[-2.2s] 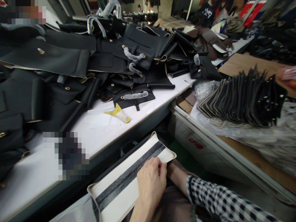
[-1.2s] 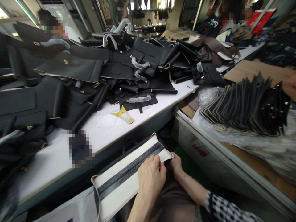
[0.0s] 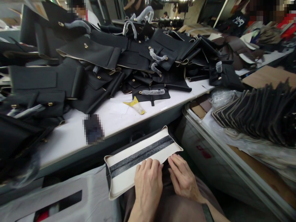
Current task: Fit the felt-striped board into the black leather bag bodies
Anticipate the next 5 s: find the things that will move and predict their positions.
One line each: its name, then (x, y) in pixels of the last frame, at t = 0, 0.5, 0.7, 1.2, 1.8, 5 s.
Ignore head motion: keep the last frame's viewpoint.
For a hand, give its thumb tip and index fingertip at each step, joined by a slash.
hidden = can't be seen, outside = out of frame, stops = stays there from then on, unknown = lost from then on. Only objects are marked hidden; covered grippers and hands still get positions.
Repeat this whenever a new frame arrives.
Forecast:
black leather bag with felt-striped white board: (142, 157) (145, 155) (145, 155) (146, 155) (149, 152) (149, 144)
yellow scraper with taped handle: (135, 105) (135, 105) (135, 105) (135, 105) (135, 105) (133, 112)
left hand: (157, 166)/(158, 171) (148, 171)/(148, 175) (145, 174)/(144, 179) (132, 184)/(132, 185) (122, 191)/(120, 192) unknown
right hand: (173, 170)/(169, 159) (163, 177)/(157, 165) (159, 181)/(152, 169) (151, 187)/(144, 176) (137, 198)/(129, 186) (137, 114)/(134, 111)

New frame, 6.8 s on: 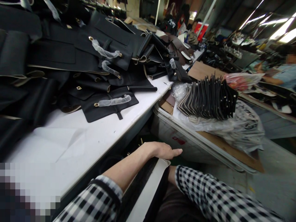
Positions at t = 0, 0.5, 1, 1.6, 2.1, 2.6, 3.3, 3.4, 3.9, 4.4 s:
black leather bag with felt-striped white board: (143, 188) (140, 184) (137, 184) (138, 181) (140, 179) (140, 176) (139, 178) (139, 179) (139, 183) (139, 196)
yellow scraper with taped handle: hidden hidden (185, 173) (179, 175) (176, 176) (173, 176) (173, 173) (172, 173) (164, 176) (167, 197)
left hand: (184, 153)/(171, 162) (167, 166)/(169, 165) (167, 166)/(171, 156) (165, 164)/(171, 154) (163, 165)/(172, 156) (163, 164)/(171, 160) (163, 164)/(168, 162) (163, 164)/(168, 161) (169, 162)/(164, 158) (170, 166)/(164, 160)

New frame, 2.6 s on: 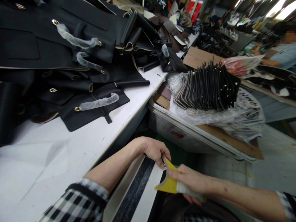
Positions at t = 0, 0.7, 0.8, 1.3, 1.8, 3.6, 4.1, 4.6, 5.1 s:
black leather bag with felt-striped white board: (137, 188) (135, 191) (135, 192) (135, 199) (138, 215) (134, 202) (137, 201) (133, 209) (133, 206)
yellow scraper with taped handle: (174, 183) (173, 180) (172, 180) (164, 185) (168, 211) hidden (130, 151) (139, 146) (148, 141)
left hand: (162, 171)/(170, 164) (162, 172)/(167, 167) (162, 172)/(167, 166) (168, 169)/(162, 163) (170, 173)/(163, 166) (137, 158)/(142, 158) (138, 157)/(138, 169) (140, 159)/(139, 167) (140, 158)/(125, 141)
right hand: (168, 171)/(181, 194) (167, 169)/(181, 191) (166, 169)/(180, 191) (161, 173)/(174, 200) (164, 206)/outside unknown

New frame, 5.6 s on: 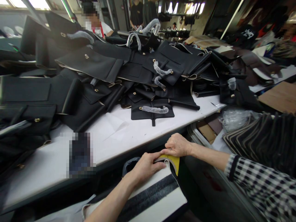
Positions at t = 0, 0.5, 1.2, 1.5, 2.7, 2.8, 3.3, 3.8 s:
yellow scraper with taped handle: (175, 160) (175, 162) (175, 167) (173, 176) (175, 167) (180, 160) (174, 155) (172, 154)
left hand: (165, 166)/(167, 158) (165, 165)/(163, 168) (165, 164)/(162, 168) (167, 168)/(163, 173) (164, 166)/(167, 164) (164, 165)/(166, 163) (164, 165)/(166, 166) (162, 164)/(163, 168)
right hand: (161, 152)/(172, 151) (161, 152)/(171, 152) (163, 152)/(171, 157) (164, 157)/(172, 164) (171, 154)/(177, 170) (178, 149)/(174, 163) (167, 160)/(169, 162) (164, 161)/(168, 161)

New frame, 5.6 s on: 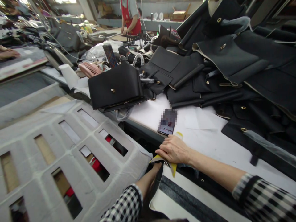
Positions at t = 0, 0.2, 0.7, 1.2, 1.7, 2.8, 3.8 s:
black leather bag with felt-striped white board: hidden hidden hidden (190, 205) (190, 205) (195, 210) (196, 206)
yellow scraper with taped handle: (170, 162) (171, 163) (171, 164) (172, 164) (173, 165) (178, 178) (187, 181)
right hand: (156, 152)/(166, 153) (155, 155)/(164, 154) (155, 159)/(164, 157) (155, 158)/(164, 156) (156, 159)/(165, 157) (164, 164)/(169, 167) (173, 163)/(180, 170)

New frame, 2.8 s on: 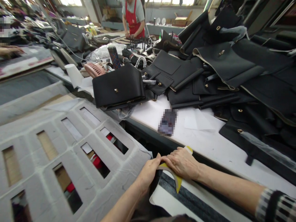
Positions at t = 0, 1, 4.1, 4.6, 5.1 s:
black leather bag with felt-striped white board: (192, 202) (193, 200) (213, 221) outside outside
yellow scraper with taped handle: (177, 175) (185, 177) (147, 215) (149, 217) (152, 221)
left hand: (161, 154)/(171, 162) (171, 161)/(175, 162) (162, 161)/(168, 153) (174, 172)/(179, 165) (174, 171)/(179, 165)
right hand: (164, 161)/(168, 165) (172, 160)/(179, 168) (144, 202)/(132, 208) unknown

